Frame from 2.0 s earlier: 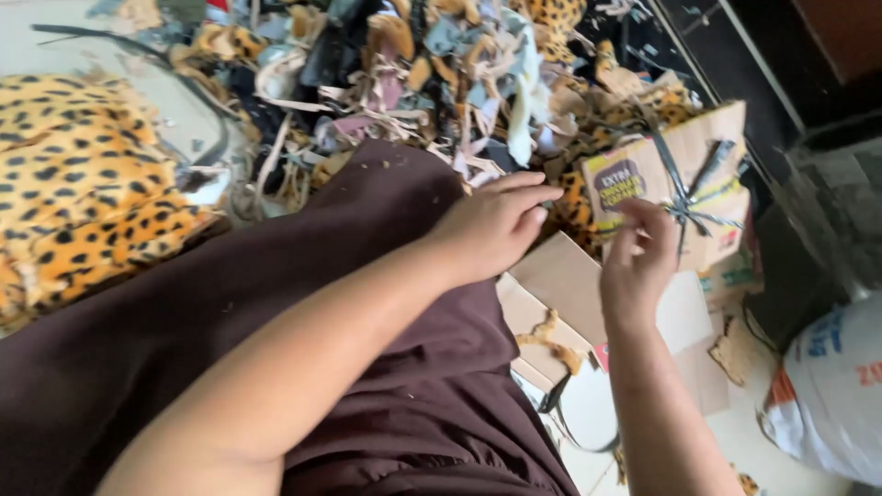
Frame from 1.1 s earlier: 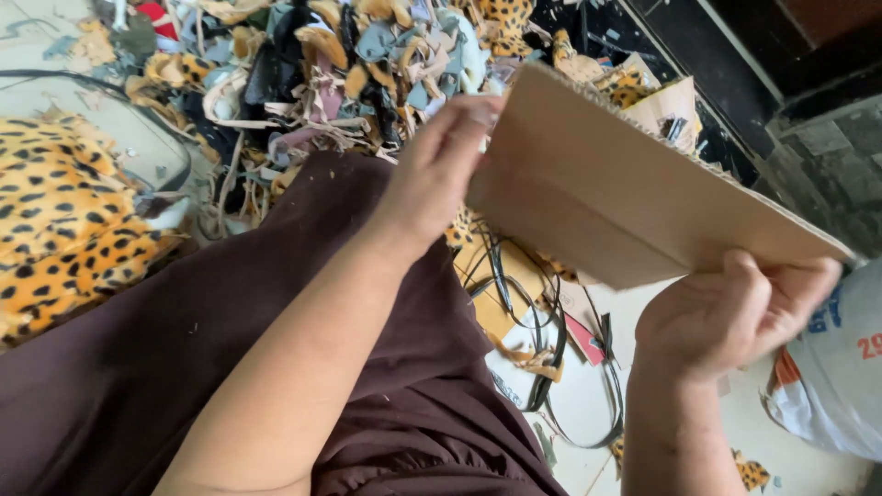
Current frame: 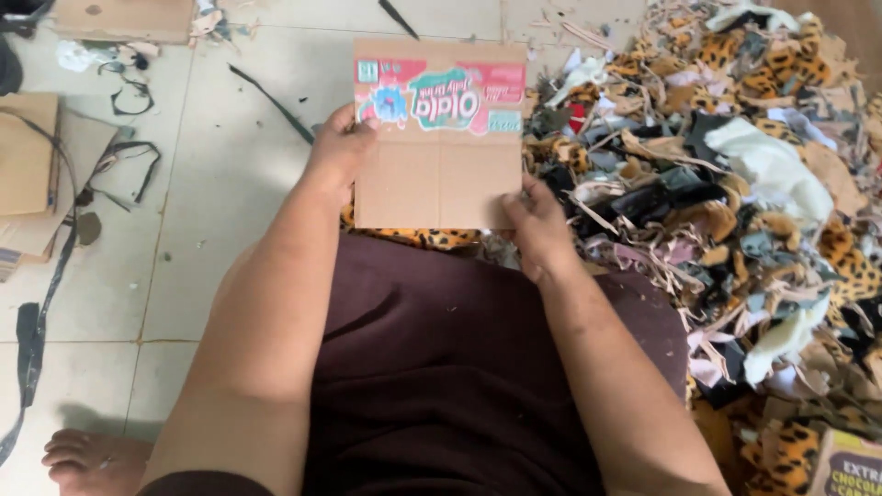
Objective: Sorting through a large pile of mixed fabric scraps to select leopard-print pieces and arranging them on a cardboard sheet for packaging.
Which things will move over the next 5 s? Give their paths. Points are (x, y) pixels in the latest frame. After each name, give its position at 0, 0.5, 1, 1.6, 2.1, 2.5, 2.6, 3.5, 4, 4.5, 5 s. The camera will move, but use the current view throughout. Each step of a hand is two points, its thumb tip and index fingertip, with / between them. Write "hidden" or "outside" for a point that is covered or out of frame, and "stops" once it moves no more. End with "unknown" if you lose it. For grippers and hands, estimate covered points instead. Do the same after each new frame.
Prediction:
Olala printed cardboard sheet: (440, 135) (424, 167) (408, 163) (419, 167) stops
rounded leopard-print scrap with tab: hidden hidden hidden hidden hidden hidden hidden hidden (849, 237) (799, 264) (723, 249)
clump of mixed tan and leopard scraps: (813, 214) (813, 214) (813, 214) (813, 214) (813, 214) (813, 214) (835, 222) outside (733, 322) stops
large white fleece scrap: (769, 165) (769, 165) (769, 165) (769, 165) (769, 165) (769, 165) (769, 165) (672, 152) (616, 152) stops
left hand: (371, 119)/(366, 105) (394, 157)/(376, 115) (428, 192)/(425, 157) (477, 195)/(478, 158) (782, 262)/(803, 244) (712, 292)/(719, 232) (696, 287)/(712, 234) (730, 231)/(734, 219) (773, 283)/(711, 233) (702, 286)/(674, 244) (714, 278)/(699, 234)
right hand: (505, 194)/(516, 173) (478, 209)/(496, 189) (428, 224)/(432, 190) (563, 232)/(575, 185) (721, 238)/(749, 234) (818, 251)/(867, 261) (806, 230)/(876, 249) (875, 196)/outside (804, 256)/(801, 240) (837, 270)/(844, 263) (824, 189)/(816, 170)

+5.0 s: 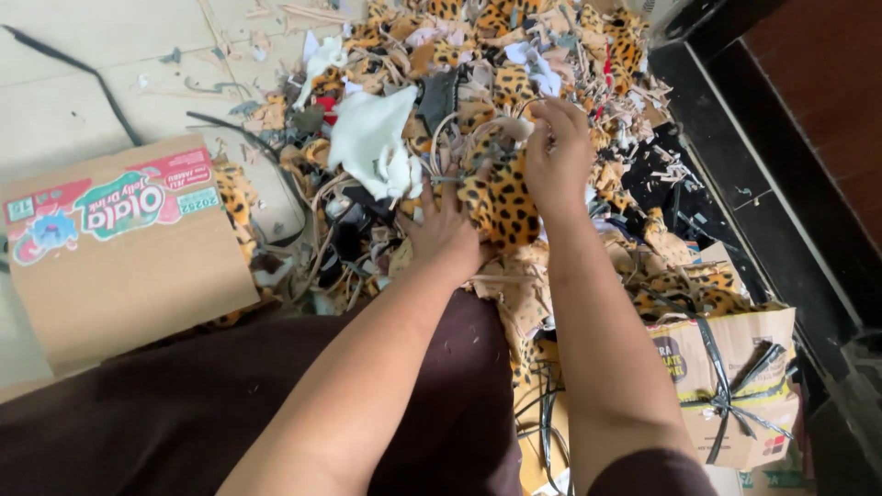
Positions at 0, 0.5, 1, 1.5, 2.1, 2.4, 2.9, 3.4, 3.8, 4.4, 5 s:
small rectangular leopard-print scrap: (513, 85) (506, 86) (546, 179) (559, 207) (449, 237) (293, 249) (175, 185) (178, 179) (157, 183) stops
rounded leopard-print scrap with tab: (499, 204) (497, 204) (501, 209) (506, 214) (516, 210) (521, 207) (521, 207) (521, 207) (521, 207) (521, 207) (613, 192)
left hand: (490, 244)/(468, 202) (466, 216)/(475, 204) (494, 260)/(465, 221) (465, 259)/(468, 250) (405, 228)/(436, 200) (265, 244)/(265, 237) (101, 183)/(77, 164) (165, 224)/(152, 197) (181, 226)/(154, 196) (410, 260)/(424, 247) (463, 264)/(483, 251)
right hand: (545, 125)/(533, 107) (503, 111)/(505, 106) (562, 192)/(571, 181) (577, 216)/(576, 206) (485, 201)/(479, 190) (296, 210)/(305, 178) (185, 161)/(203, 139) (210, 158)/(205, 141) (196, 176)/(184, 138) (571, 208)/(563, 205) (675, 185)/(673, 180)

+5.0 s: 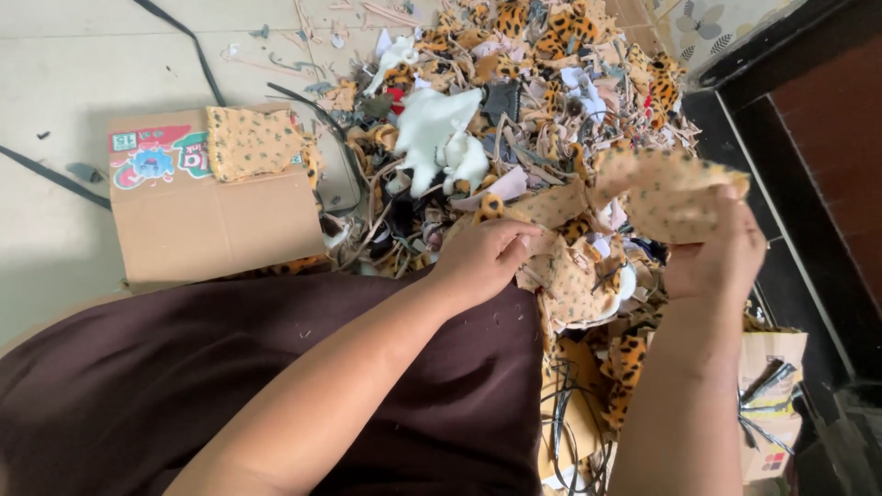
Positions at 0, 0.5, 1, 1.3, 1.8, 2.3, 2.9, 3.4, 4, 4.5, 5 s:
rounded leopard-print scrap with tab: (668, 193) (460, 201) (249, 197) (229, 192) (247, 195) stops
irregular leopard-print scrap: hidden hidden hidden (508, 241) (535, 214) (256, 187) (184, 159) (171, 141) (169, 149) stops
long pointed leopard-print scrap: (549, 207) (549, 207) (549, 207) (549, 207) (549, 207) (549, 207) (549, 207) (549, 207) (545, 197) (500, 216) (210, 221)
left hand: (526, 240)/(540, 234) (405, 194)/(446, 195) (205, 168)/(183, 148) (274, 179)/(274, 159) (414, 247)/(418, 245) (256, 159)/(257, 170) (118, 97)/(107, 80) (267, 149)/(267, 151) (480, 258)/(482, 262) (475, 198)/(514, 208) (180, 191)/(163, 187)
right hand: (724, 193)/(720, 191) (491, 169)/(481, 166) (287, 180)/(297, 169) (345, 203)/(341, 189) (544, 219)/(555, 223) (288, 208)/(303, 184) (191, 187)/(190, 166) (314, 259)/(302, 244) (572, 204)/(583, 191) (526, 202)/(529, 192) (299, 216)/(299, 201)

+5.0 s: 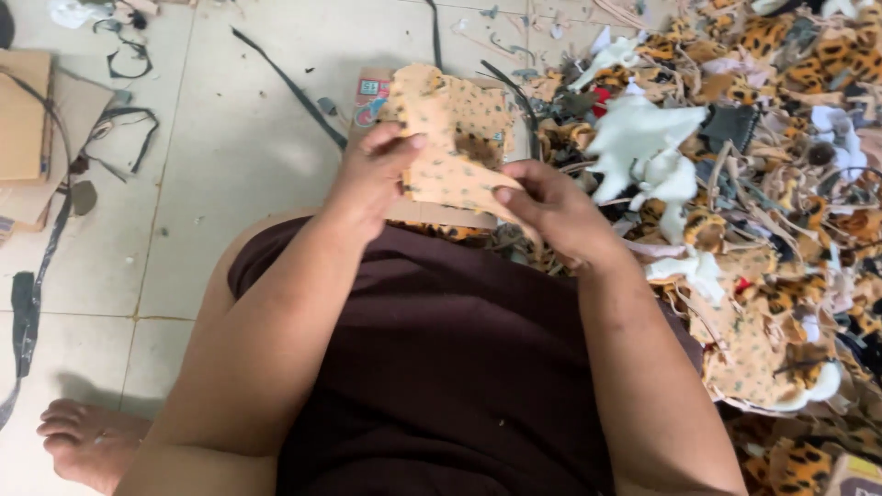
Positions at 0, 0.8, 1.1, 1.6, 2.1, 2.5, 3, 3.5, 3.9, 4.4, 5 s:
long pointed leopard-print scrap: (452, 172) (404, 183) (417, 178) (420, 195) (423, 192) (436, 195) (427, 198) stops
wide triangular leopard-print scrap: (740, 344) (740, 344) (740, 344) (740, 344) (740, 344) (740, 344) (747, 343) (860, 359) (836, 332) (732, 249) (455, 151)
left hand: (425, 140)/(411, 133) (379, 159)/(366, 150) (395, 151)/(387, 150) (380, 177)/(368, 168) (377, 161)/(369, 155) (420, 183)/(412, 164) (687, 308)/(707, 308) (761, 321)/(738, 313) (846, 332)/(794, 306) (716, 219)/(722, 213) (422, 114)/(433, 124)
right hand: (506, 189)/(507, 176) (470, 197)/(465, 193) (486, 186)/(471, 193) (473, 189)/(480, 182) (481, 176)/(488, 172) (461, 214)/(459, 194) (780, 359)/(784, 335) outside outside (840, 310)/(777, 285) (519, 130)/(521, 136)

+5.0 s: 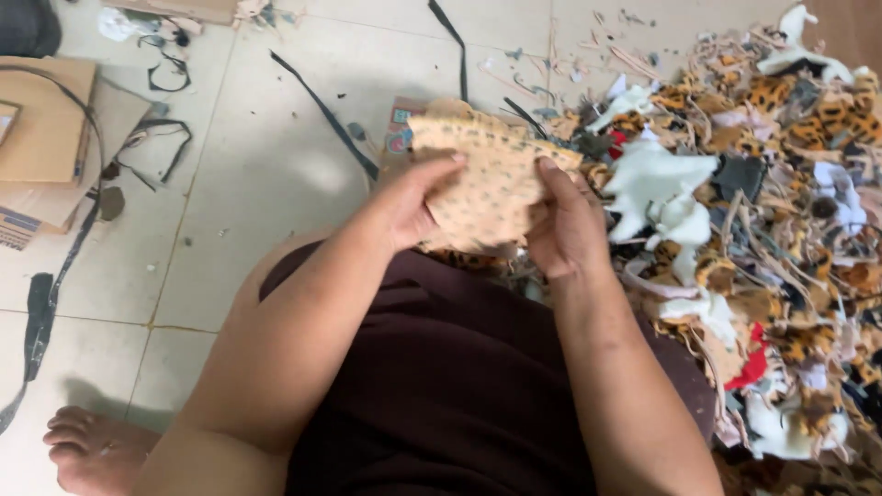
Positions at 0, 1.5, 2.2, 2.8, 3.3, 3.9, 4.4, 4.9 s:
wide triangular leopard-print scrap: (487, 183) (430, 140) (428, 149) (441, 150) (450, 160) (431, 189) stops
bunch of blue and pink fabric strips: hidden hidden hidden hidden hidden (775, 246) (776, 232) outside
left hand: (465, 149)/(468, 157) (390, 162)/(377, 172) (395, 178)/(393, 202) (455, 187)/(455, 153) (470, 199)/(471, 150) (750, 269)/(774, 244) (724, 310)/(736, 296) (724, 263)/(728, 234)
right hand: (547, 167)/(549, 173) (459, 120)/(484, 112) (467, 120)/(470, 98) (450, 193)/(462, 160) (495, 214)/(513, 172) (781, 263)/(771, 251) (769, 251)/(781, 231) outside

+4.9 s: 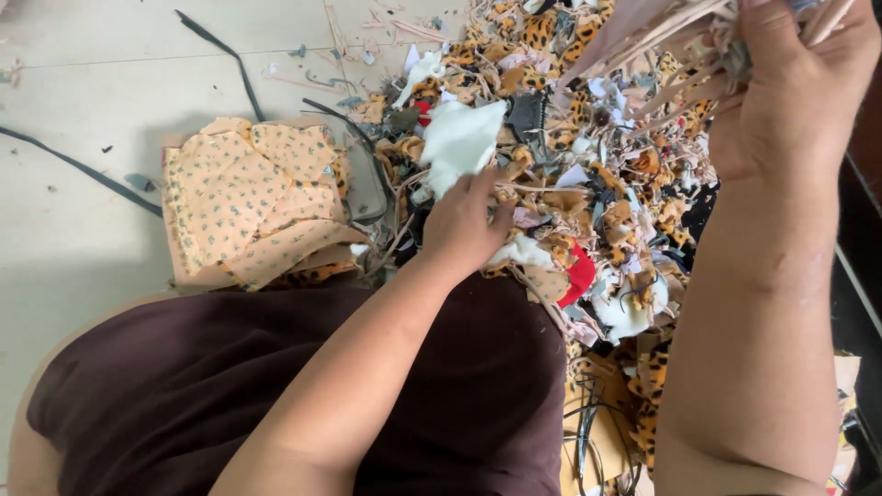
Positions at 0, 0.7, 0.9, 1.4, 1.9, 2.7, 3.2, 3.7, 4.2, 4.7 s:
bunch of blue and pink fabric strips: (730, 34) (252, 158) (252, 183) (252, 157) (241, 170) (229, 177) (241, 171) (233, 183) stops
left hand: (508, 203)/(505, 175) (196, 196)/(175, 152) (178, 191)/(183, 177) (179, 159)/(174, 151) (158, 170)/(146, 131) (121, 174)/(150, 186) (201, 187)/(153, 150) (504, 246)/(510, 222) (613, 249)/(609, 231) (557, 242)/(535, 232)
right hand: outside (232, 185)/(248, 161) (277, 189)/(263, 157) (291, 141)/(298, 129) (274, 151)/(257, 129) (236, 188)/(213, 160) (289, 213)/(276, 157) (490, 260)/(490, 233) (640, 247)/(669, 229) (599, 257)/(615, 238)

